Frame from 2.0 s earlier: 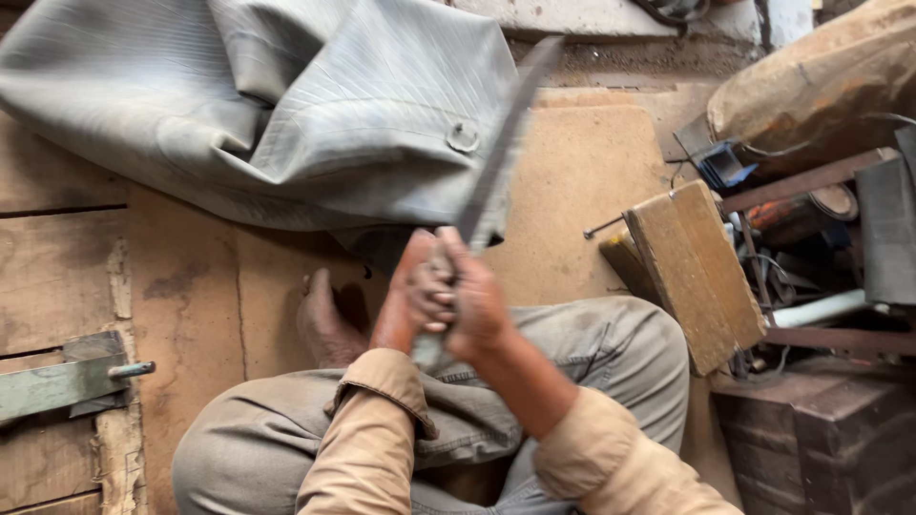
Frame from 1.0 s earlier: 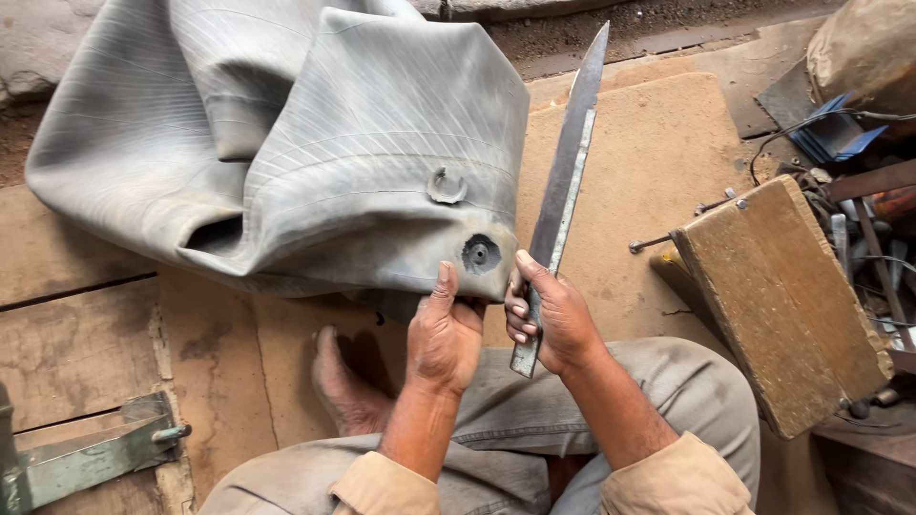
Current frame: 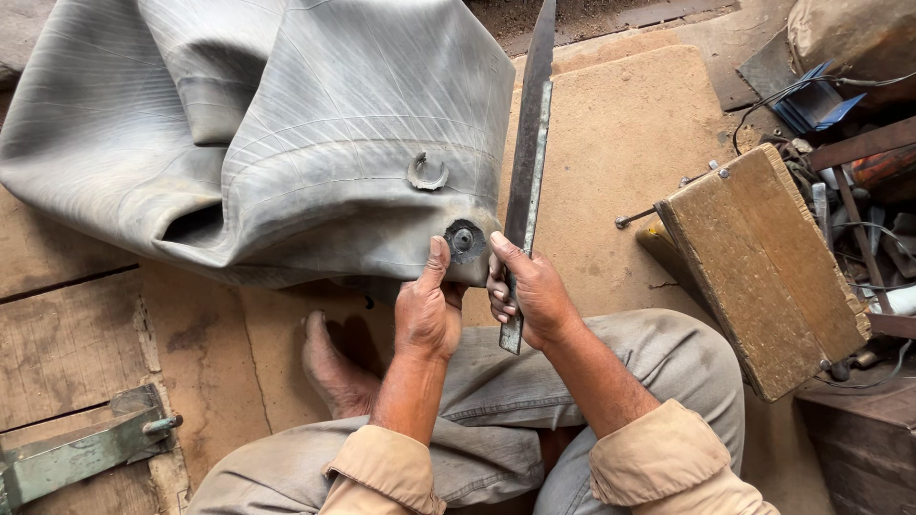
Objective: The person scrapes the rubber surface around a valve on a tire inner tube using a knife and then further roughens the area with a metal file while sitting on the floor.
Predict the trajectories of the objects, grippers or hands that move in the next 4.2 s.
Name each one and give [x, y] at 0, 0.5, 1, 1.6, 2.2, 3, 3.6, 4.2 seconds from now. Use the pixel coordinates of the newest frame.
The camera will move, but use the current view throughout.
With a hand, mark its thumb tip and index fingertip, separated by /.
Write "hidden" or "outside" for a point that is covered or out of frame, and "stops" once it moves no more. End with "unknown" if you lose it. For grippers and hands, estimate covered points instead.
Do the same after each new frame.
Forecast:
grey rubber inner tube: [279, 143] [280, 137] [280, 156] [284, 204] [287, 201] [284, 208] [284, 202] [284, 199]
long steel knife: [530, 164] [528, 154] [482, 133] [507, 126] [529, 163] [392, 181] stops
left hand: [433, 242]/[458, 242] [430, 239]/[438, 233] [215, 252]/[246, 256] [389, 302]/[409, 293] [359, 306]/[393, 289] [407, 308]/[411, 293] [402, 309]/[406, 292] [446, 355]/[436, 309]
right hand: [498, 236]/[498, 271] [497, 228]/[497, 266] [458, 246]/[468, 280] [485, 227]/[491, 242] [530, 213]/[531, 217] [461, 276]/[470, 219] [453, 272]/[464, 217] [453, 274]/[464, 220]

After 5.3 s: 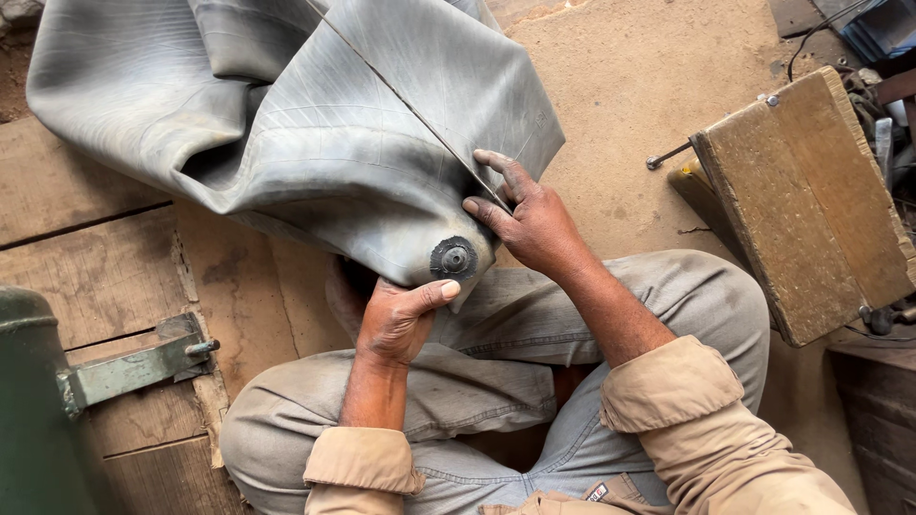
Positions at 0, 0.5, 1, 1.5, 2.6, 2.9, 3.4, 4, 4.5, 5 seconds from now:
grey rubber inner tube: [308, 126] [309, 124] [305, 127] [304, 132] [368, 100] [392, 112] [390, 110] [390, 110] [366, 105] [265, 86]
long steel knife: [415, 112] [415, 112] [412, 112] [414, 108] [419, 154] stops
left hand: [451, 288]/[445, 247] [453, 287]/[445, 244] [468, 290]/[457, 241] [414, 246]/[434, 235] [355, 216]/[395, 198] [350, 215]/[388, 190] [347, 219]/[381, 191] [358, 216]/[396, 195] [377, 207]/[407, 184] [398, 191]/[425, 176]
right hand: [466, 207]/[481, 154] [467, 206]/[481, 154] [472, 206]/[487, 157] [474, 205]/[494, 147] [555, 159]/[560, 142] [883, 244]/[876, 237] [819, 270]/[813, 266] [792, 275]/[819, 278] outside outside

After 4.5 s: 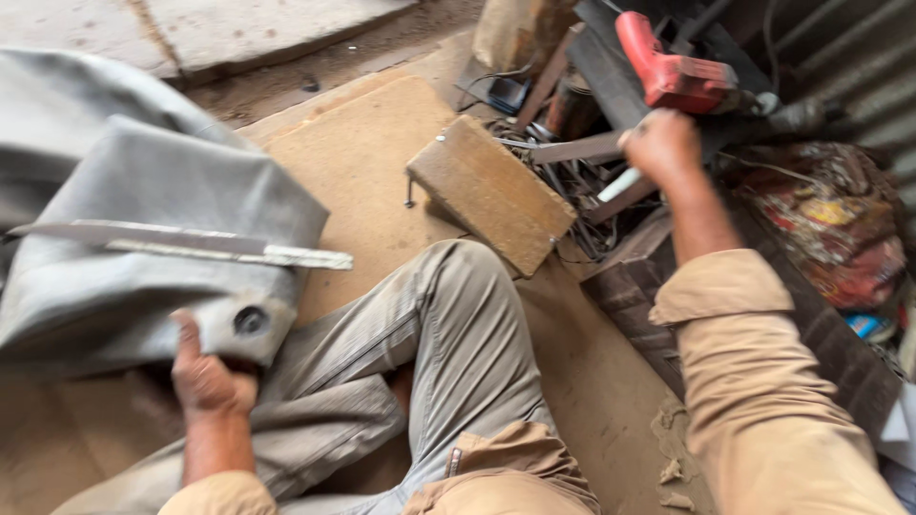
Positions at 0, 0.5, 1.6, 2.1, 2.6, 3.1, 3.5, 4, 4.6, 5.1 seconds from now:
grey rubber inner tube: [143, 229] [22, 236] [25, 246] [30, 245] [41, 259] [50, 250] [10, 240] outside [25, 280] [64, 289]
long steel knife: [183, 243] [183, 243] [365, 169] [364, 199] stops
flat metal file: [580, 147] outside [415, 257] [357, 196] [306, 151] [303, 284] [370, 312] [225, 373] [395, 338] [409, 297]
left hand: [179, 312]/[213, 290] [198, 292]/[229, 276] [203, 297]/[233, 291] [206, 298]/[235, 289] [229, 295]/[248, 291] [193, 292]/[226, 300] outside [52, 319]/[86, 314] [156, 352]/[177, 339] [194, 359]/[213, 342]
right hand: [615, 131]/[636, 131] outside [368, 208]/[381, 218] [340, 272]/[344, 298] [352, 278]/[339, 286] [349, 323]/[357, 345] [422, 351]/[440, 361] [235, 389]/[269, 375] [460, 359]/[445, 321] [482, 337]/[470, 309]

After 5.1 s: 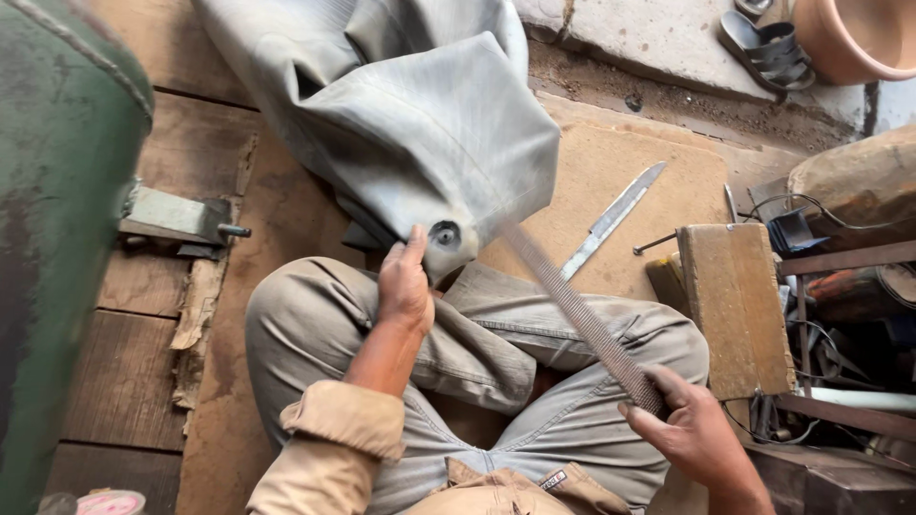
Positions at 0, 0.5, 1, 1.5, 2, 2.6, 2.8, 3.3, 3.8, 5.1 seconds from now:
grey rubber inner tube: [394, 122] [392, 128] [392, 124] [395, 123] [412, 123] [409, 123] [410, 130] [402, 111] [404, 121] [397, 119]
flat metal file: [584, 322] [474, 286] [475, 272] [467, 264] [507, 270] [476, 170] [522, 299] [479, 175] [465, 207] [482, 267]
left hand: [414, 230]/[429, 229] [394, 228]/[417, 225] [396, 214]/[416, 216] [404, 230]/[416, 228] [418, 225]/[432, 232] [436, 225]/[453, 239] [438, 233]/[455, 240] [435, 219]/[449, 230] [434, 224]/[448, 234] [432, 223]/[451, 256]
right hand: [621, 407]/[625, 375] [485, 347]/[491, 342] [485, 339]/[497, 335] [478, 328]/[495, 316] [535, 349]/[542, 310] [503, 261]/[509, 232] [546, 366]/[551, 328] [505, 259]/[512, 228] [494, 285]/[502, 252] [508, 328]/[512, 297]

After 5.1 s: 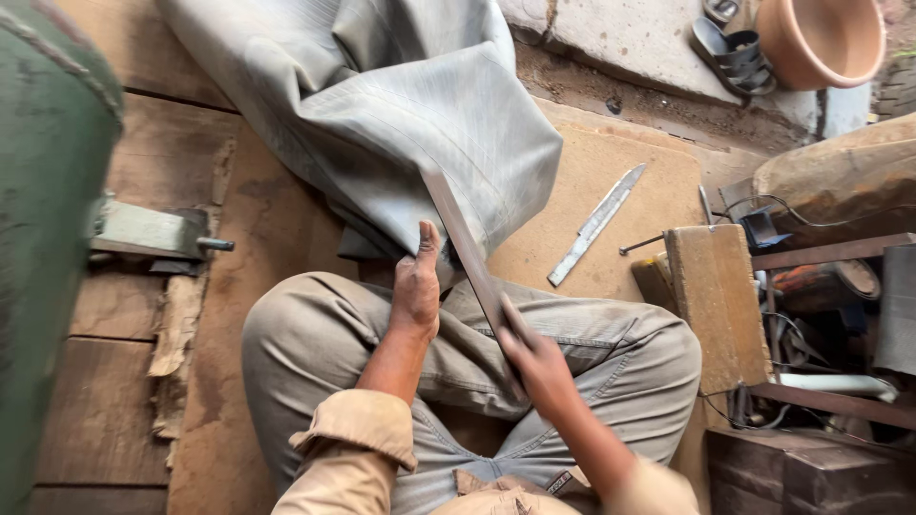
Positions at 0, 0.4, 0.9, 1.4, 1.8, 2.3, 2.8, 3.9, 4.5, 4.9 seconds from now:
grey rubber inner tube: [384, 122] [383, 113] [387, 119] [391, 128] [387, 113] [369, 89] [359, 90] [368, 91] stops
flat metal file: [474, 272] [489, 258] [430, 168] [475, 270] [476, 231] [436, 201] [483, 317] [447, 193] [427, 180] [495, 318]
left hand: [423, 229]/[440, 261] [413, 231]/[431, 233] [421, 231]/[440, 238] [433, 231]/[452, 247] [424, 230]/[441, 242] [413, 224]/[440, 226] [399, 235]/[424, 225] [388, 231]/[410, 235] [395, 225]/[425, 219] [394, 237]/[412, 228]
right hand: [503, 333]/[503, 301] [522, 320]/[519, 289] [469, 257]/[473, 224] [511, 340]/[511, 305] [515, 300]/[512, 270] [471, 274]/[474, 238] [510, 371]/[505, 333] [478, 271]/[480, 236] [459, 251]/[460, 218] [530, 376]/[524, 341]

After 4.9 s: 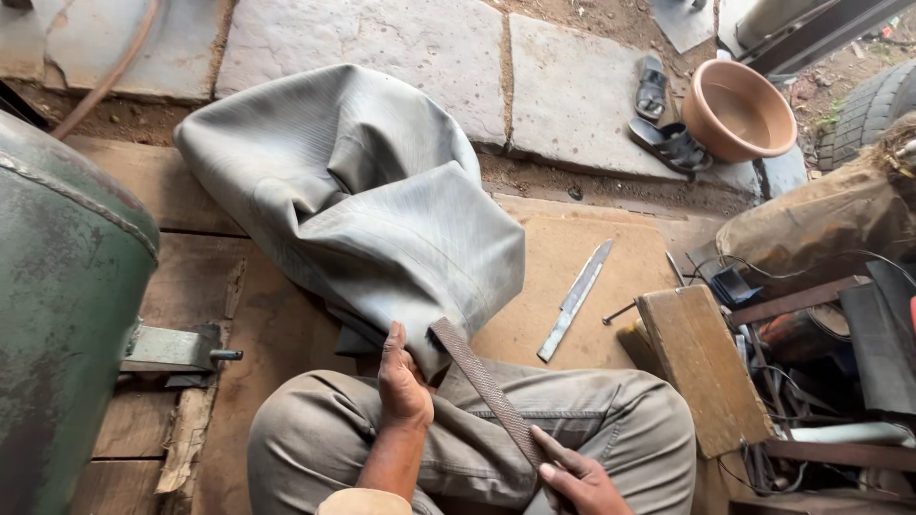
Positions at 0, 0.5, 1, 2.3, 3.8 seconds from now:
flat metal file: [494, 401] [434, 289] [417, 295] [456, 378] [466, 380]
right hand: [535, 459]/[526, 422] [476, 361]/[473, 328] [452, 355]/[452, 319] [496, 445]/[491, 405] [500, 442]/[496, 405]

